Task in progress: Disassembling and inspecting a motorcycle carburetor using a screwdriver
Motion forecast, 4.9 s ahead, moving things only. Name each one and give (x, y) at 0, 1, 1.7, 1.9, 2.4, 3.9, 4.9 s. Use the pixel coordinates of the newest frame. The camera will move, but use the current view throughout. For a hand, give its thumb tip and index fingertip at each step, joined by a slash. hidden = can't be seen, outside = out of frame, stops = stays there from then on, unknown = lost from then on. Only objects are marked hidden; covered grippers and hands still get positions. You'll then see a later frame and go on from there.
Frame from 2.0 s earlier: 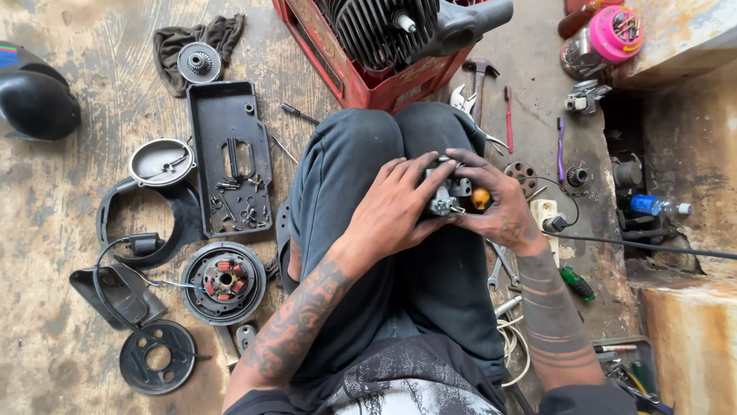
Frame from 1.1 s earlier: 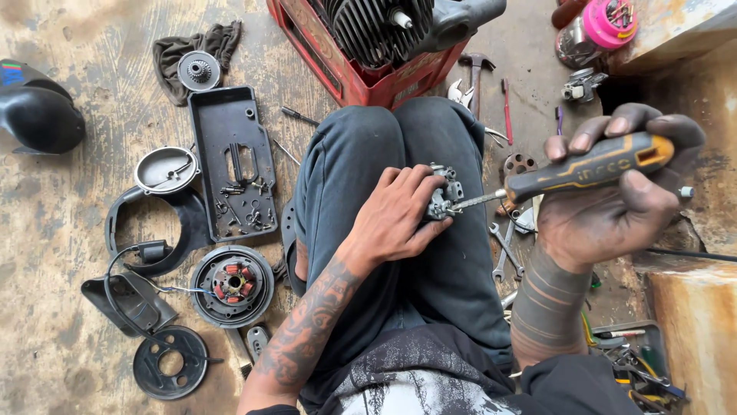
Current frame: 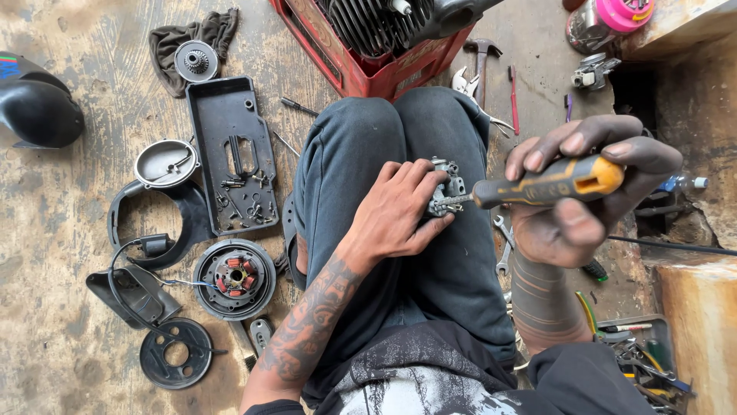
grey and orange screwdriver: (533, 189) (529, 195) (533, 201) (530, 208) (528, 204) (524, 198) (527, 198)
right hand: (564, 195)/(619, 152) (532, 212)/(667, 157) (526, 207)/(694, 145) (554, 237)/(634, 138) (520, 216)/(596, 136) (514, 225)/(588, 139) (566, 235)/(616, 135)

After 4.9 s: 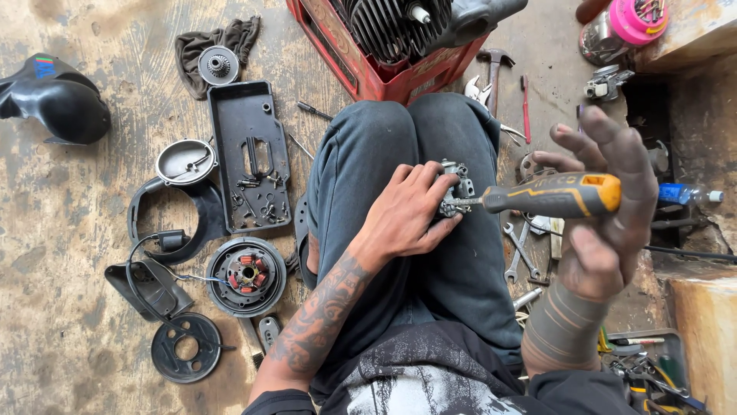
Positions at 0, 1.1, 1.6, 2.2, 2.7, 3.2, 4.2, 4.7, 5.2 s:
grey and orange screwdriver: (537, 197) (535, 203) (532, 184) (536, 203) (540, 206) (523, 210) (551, 206) (551, 215) (549, 212)
right hand: (575, 235)/(627, 134) (546, 196)/(602, 152) (533, 196)/(641, 125) (529, 213)/(638, 167) (564, 237)/(620, 158) (521, 231)/(575, 186) (583, 219)/(639, 177) (584, 234)/(641, 191) (584, 229)/(633, 185)

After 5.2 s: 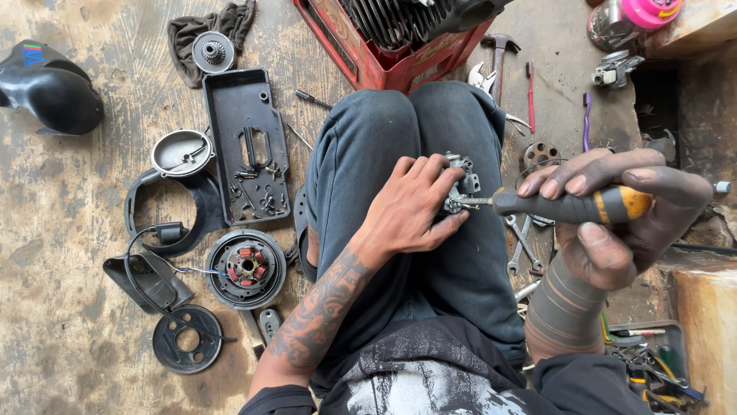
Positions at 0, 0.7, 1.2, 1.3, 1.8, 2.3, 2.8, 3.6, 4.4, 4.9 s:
grey metal carburetor: (458, 182) (457, 182) (456, 179) (457, 180) (456, 181) (457, 181) (456, 182) (445, 165) (440, 126) (442, 126)
grey and orange screwdriver: (553, 205) (528, 201) (536, 199) (541, 194) (532, 206) (526, 199) (527, 189) (582, 183) (588, 136) (521, 106)
left hand: (464, 216)/(461, 170) (461, 214)/(460, 169) (464, 211)/(458, 166) (464, 212)/(459, 168) (465, 213)/(459, 168) (464, 213)/(459, 166) (467, 215)/(462, 169) (457, 192)/(446, 159) (448, 160)/(427, 108) (437, 156)/(434, 134)
right hand: (589, 222)/(641, 176) (584, 234)/(606, 209) (559, 230)/(596, 186) (545, 218)/(613, 174) (502, 204)/(639, 178) (535, 244)/(616, 191) (516, 193)/(561, 162) (607, 195)/(701, 157) (610, 150)/(714, 112) (499, 122)/(597, 70)

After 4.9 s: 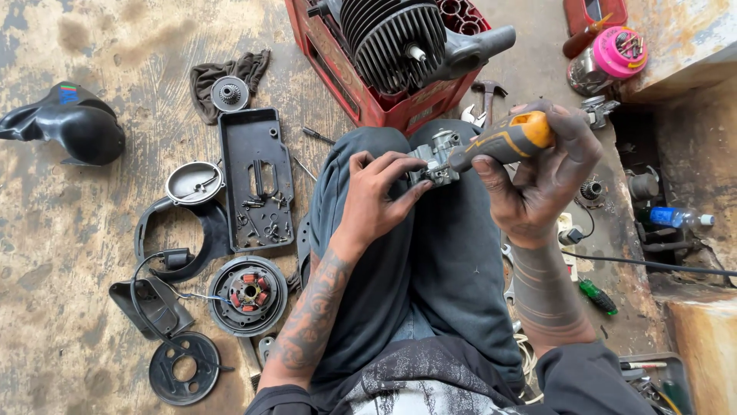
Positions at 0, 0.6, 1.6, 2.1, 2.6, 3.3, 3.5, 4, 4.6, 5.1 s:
grey and orange screwdriver: (497, 143) (478, 147) (485, 148) (458, 167) (467, 163) (461, 163) (457, 170) (461, 168) (458, 160) (462, 165)
right hand: (481, 157)/(558, 114) (466, 165)/(522, 121) (470, 167)/(531, 123) (453, 188)/(486, 151) (476, 174)/(474, 133) (464, 189)/(463, 138) (460, 186)/(465, 154) (435, 187)/(479, 147) (452, 179)/(479, 141) (422, 169)/(487, 147)

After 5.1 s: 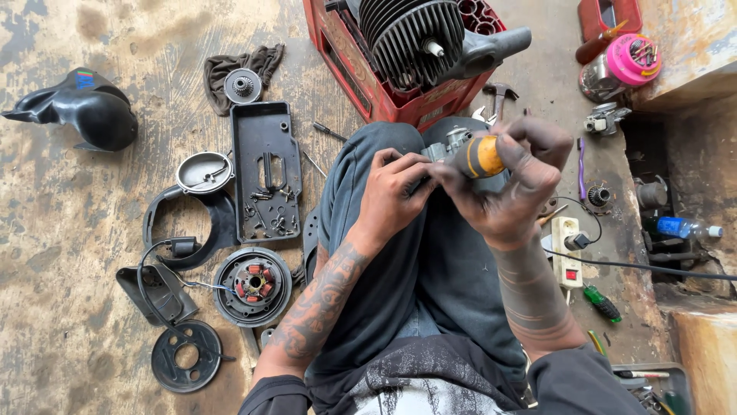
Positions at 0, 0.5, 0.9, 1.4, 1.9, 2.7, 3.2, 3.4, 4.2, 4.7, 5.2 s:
grey and orange screwdriver: (478, 157) (485, 144) (493, 150) (483, 151) (488, 145) (501, 148) (487, 150) (496, 151) (491, 143) (491, 152) (473, 174)
right hand: (437, 161)/(504, 139) (483, 168)/(536, 127) (441, 143)/(489, 114) (480, 166)/(491, 116) (434, 143)/(496, 114) (459, 145)/(501, 122) (470, 169)/(499, 104) (474, 169)/(509, 109) (492, 174)/(502, 101) (492, 178)/(499, 122) (469, 194)/(462, 159)

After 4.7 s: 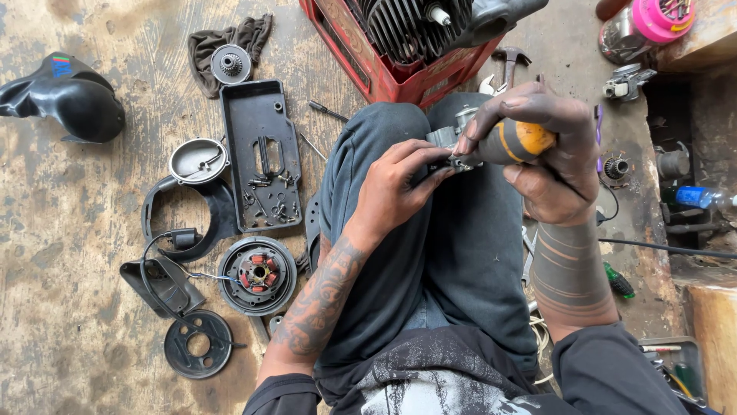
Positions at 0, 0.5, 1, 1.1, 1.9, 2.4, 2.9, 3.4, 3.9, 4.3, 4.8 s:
grey and orange screwdriver: (507, 141) (486, 167) (482, 165) (483, 168) (481, 160) (507, 151) (481, 161) (508, 130) (487, 159) (499, 153) (492, 159)
right hand: (507, 168)/(517, 108) (481, 188)/(473, 152) (475, 185)/(480, 152) (465, 185)/(481, 153) (491, 181)/(471, 119) (457, 140)/(505, 120) (481, 188)/(480, 133) (470, 121)/(557, 95) (484, 187)/(485, 135) (444, 133)/(491, 123) (486, 184)/(495, 122)

